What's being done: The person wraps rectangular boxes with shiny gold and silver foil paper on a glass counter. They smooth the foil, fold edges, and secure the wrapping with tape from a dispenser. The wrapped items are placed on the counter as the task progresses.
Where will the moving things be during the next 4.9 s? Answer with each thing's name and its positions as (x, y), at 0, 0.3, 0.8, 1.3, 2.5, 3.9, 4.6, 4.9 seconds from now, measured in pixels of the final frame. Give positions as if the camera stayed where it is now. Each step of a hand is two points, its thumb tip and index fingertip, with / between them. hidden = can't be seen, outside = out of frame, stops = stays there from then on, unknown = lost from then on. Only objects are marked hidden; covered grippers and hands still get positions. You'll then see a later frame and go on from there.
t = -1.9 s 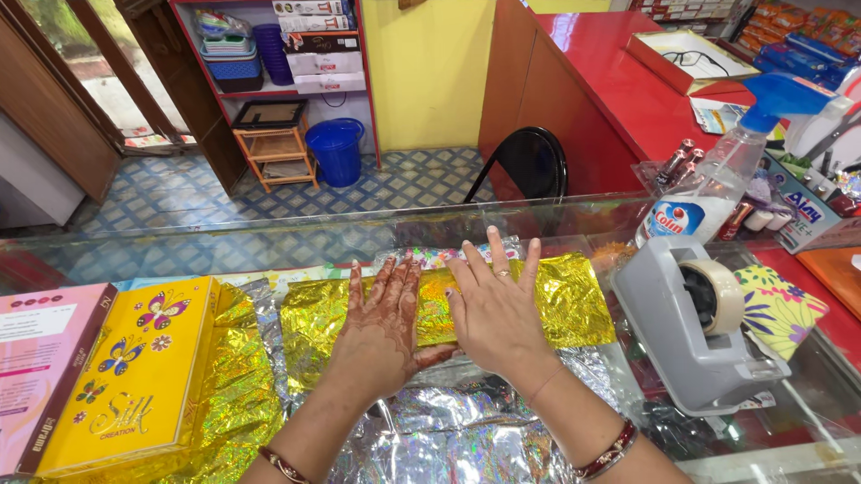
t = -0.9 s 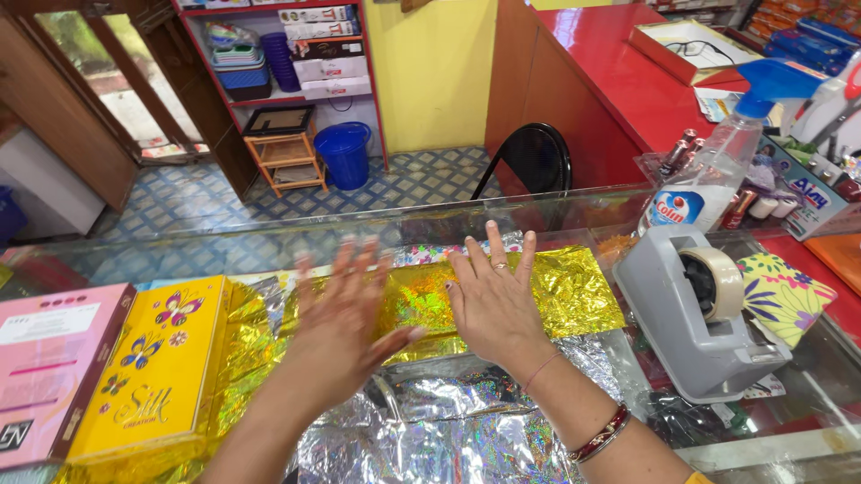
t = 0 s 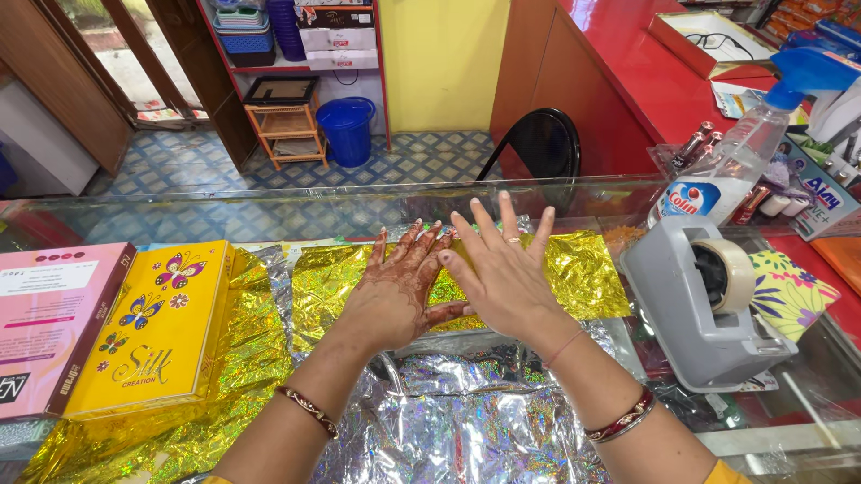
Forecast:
gold and silver foil wrapping sheet: (447, 316) (441, 314) (442, 314) (446, 312) (453, 305) (469, 301) (480, 297) (477, 300)
left hand: (467, 312)/(447, 236) (465, 317)/(445, 236) (466, 319)/(431, 231) (466, 329)/(426, 228) (464, 327)/(427, 234) (479, 311)/(466, 242) (477, 316)/(472, 243) (474, 317)/(465, 241)
right hand: (449, 256)/(459, 214) (428, 258)/(444, 215) (421, 284)/(445, 222) (453, 311)/(466, 232) (476, 345)/(470, 227) (489, 340)/(478, 226) (574, 325)/(575, 217) (492, 365)/(494, 223)

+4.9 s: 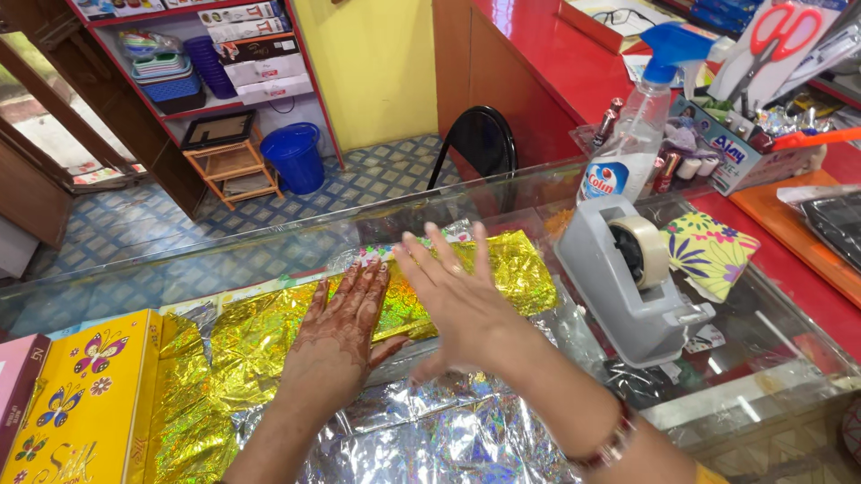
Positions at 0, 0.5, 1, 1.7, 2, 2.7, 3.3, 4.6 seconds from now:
gold and silver foil wrapping sheet: (401, 325) (402, 325) (411, 336) (413, 340) (415, 339) (360, 368) (410, 343) (410, 343)
left hand: (405, 341)/(382, 266) (404, 342)/(381, 267) (411, 354)/(392, 274) (428, 354)/(403, 277) (434, 353)/(410, 275) (486, 345)/(466, 260) (604, 347)/(586, 258) (668, 361)/(670, 249)
right hand: (427, 388)/(405, 243) (465, 341)/(442, 234) (457, 377)/(433, 253) (451, 385)/(427, 260) (454, 388)/(431, 259) (488, 369)/(482, 257) (629, 332)/(613, 269) (676, 309)/(674, 313)

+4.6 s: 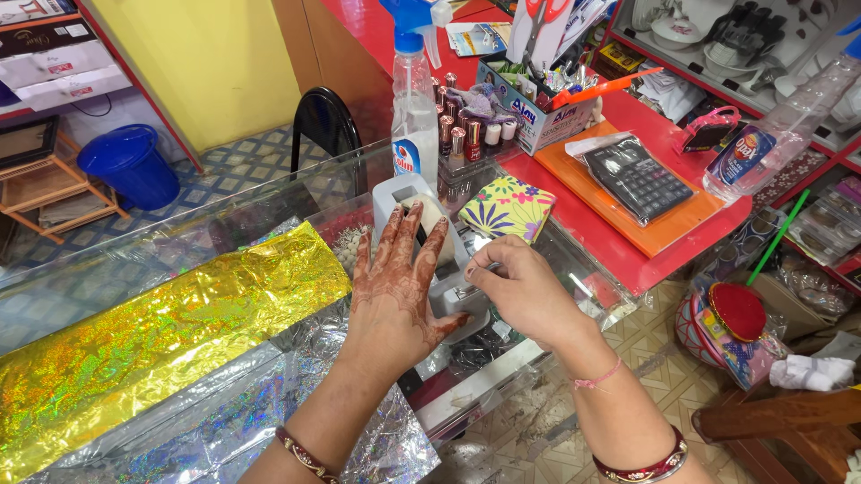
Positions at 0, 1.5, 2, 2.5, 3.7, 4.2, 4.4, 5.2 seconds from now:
gold and silver foil wrapping sheet: (188, 350) (188, 350) (188, 350) (167, 390) (181, 365) (215, 361) (204, 377) (190, 388)
piece of clear tape: (465, 285) (497, 319) hidden hidden hidden hidden hidden (279, 376)
left hand: (465, 327)/(442, 220) (458, 323)/(453, 231) (35, 263)/(18, 173) (7, 292)/outside (137, 410)/(129, 388) (189, 330)/(185, 270) (199, 344)/(191, 283) (231, 341)/(222, 279)
right hand: (471, 275)/(474, 279) (502, 319)/(499, 312) (225, 299)/(243, 223) (143, 218)/(89, 174) (306, 282)/(297, 239) (337, 309)/(314, 267) (312, 325)/(306, 284) (277, 375)/(274, 377)

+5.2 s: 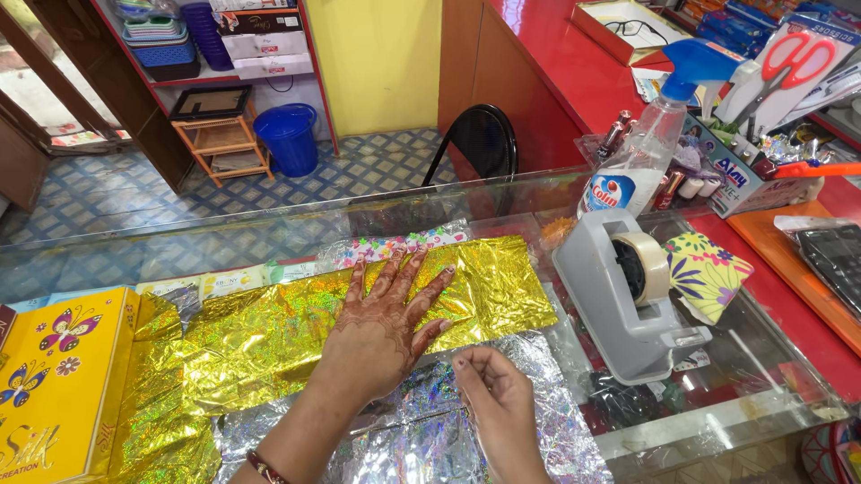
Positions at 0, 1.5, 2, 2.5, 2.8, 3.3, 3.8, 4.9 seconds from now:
piece of clear tape: (459, 366) (447, 340) (448, 347) (447, 355) (449, 352) (454, 354) (446, 342) hidden
left hand: (446, 324)/(449, 267) (450, 331)/(447, 267) (448, 333)/(445, 271) (450, 333)/(446, 270) (451, 332)/(444, 271) (451, 330)/(444, 271) (451, 334)/(442, 273) (444, 316)/(417, 243)
right hand: (458, 364)/(453, 365) (450, 338)/(448, 357) (450, 353)/(444, 357) (461, 364)/(452, 357) (476, 375)/(453, 363) (469, 390)/(455, 368) (450, 387)/(437, 351) (457, 415)/(447, 401)

